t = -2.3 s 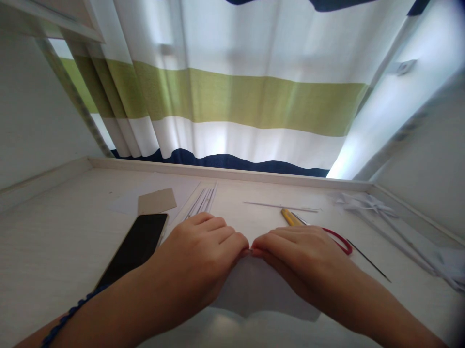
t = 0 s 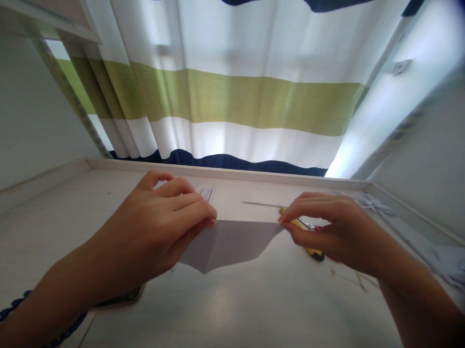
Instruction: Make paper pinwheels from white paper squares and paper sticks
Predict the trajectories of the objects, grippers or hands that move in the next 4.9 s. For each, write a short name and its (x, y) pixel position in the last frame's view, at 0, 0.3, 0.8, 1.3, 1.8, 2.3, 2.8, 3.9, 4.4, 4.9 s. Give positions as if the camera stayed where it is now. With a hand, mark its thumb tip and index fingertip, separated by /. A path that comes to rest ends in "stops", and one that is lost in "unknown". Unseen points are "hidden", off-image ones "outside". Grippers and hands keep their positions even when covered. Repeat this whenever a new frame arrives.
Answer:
creased white paper sheet: (214, 244) (198, 225) (236, 262) (244, 280) (257, 281) (272, 281) (292, 264) (303, 252) (251, 261) (245, 266)
left hand: (203, 219)/(206, 224) (190, 200)/(192, 207) (231, 237)/(233, 242) (237, 256)/(233, 262) (238, 263)/(236, 270) (235, 265)/(235, 272) (226, 252)/(228, 258) (198, 222)/(202, 225) (247, 246)/(243, 250) (247, 251)/(237, 258)
right hand: (292, 230)/(281, 230) (306, 204)/(304, 203) (255, 243)/(254, 252) (256, 256)/(261, 271) (276, 261)/(276, 279) (295, 260)/(279, 268) (319, 243)/(307, 250) (344, 227)/(327, 230) (279, 241)/(262, 244) (263, 256)/(261, 266)

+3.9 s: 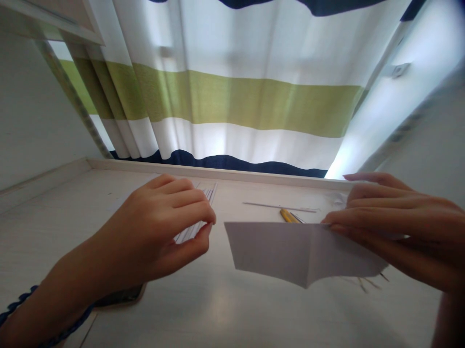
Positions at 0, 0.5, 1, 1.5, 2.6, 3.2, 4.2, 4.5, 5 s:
creased white paper sheet: (308, 253) (257, 262) (251, 267) (255, 268) (231, 241) (252, 265) (281, 261) (292, 249) (315, 240)
left hand: (204, 224)/(208, 227) (253, 248)/(249, 251) (253, 252)/(243, 260) (242, 248)/(244, 259) (223, 226)/(227, 233) (249, 244)/(244, 247) (238, 247)/(239, 252) (229, 238)/(230, 241) (217, 221)/(217, 223)
right hand: (348, 229)/(331, 232) (285, 243)/(267, 246) (268, 257)/(267, 267) (276, 255)/(277, 266) (316, 194)/(313, 193) (264, 246)/(262, 257) (299, 240)/(286, 247) (314, 232)/(306, 232) (351, 216)/(337, 216)

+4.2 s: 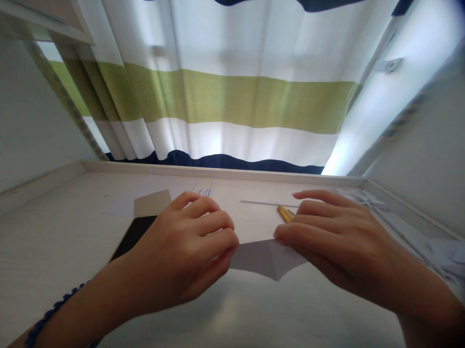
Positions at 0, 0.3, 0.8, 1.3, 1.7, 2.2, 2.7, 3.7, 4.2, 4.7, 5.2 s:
creased white paper sheet: (274, 258) (285, 246) (308, 236) (291, 205) (273, 201) (236, 223) (237, 218) (233, 265) (231, 263) (227, 270) (227, 269)
left hand: (232, 245)/(233, 250) (223, 237)/(224, 240) (211, 221)/(211, 223) (233, 225)/(236, 198) (241, 213)/(249, 216) (243, 218)/(237, 227) (220, 214)/(216, 224) (227, 221)/(224, 221) (235, 222)/(233, 225) (228, 219)/(225, 231) (228, 219)/(225, 230)
right hand: (292, 237)/(280, 244) (307, 229)/(299, 229) (342, 212)/(329, 212) (327, 198)/(319, 198) (306, 187)/(297, 189) (227, 280)/(242, 200) (256, 216)/(245, 213) (270, 247)/(265, 234) (240, 218)/(237, 224) (237, 222)/(239, 229) (236, 220)/(236, 229)

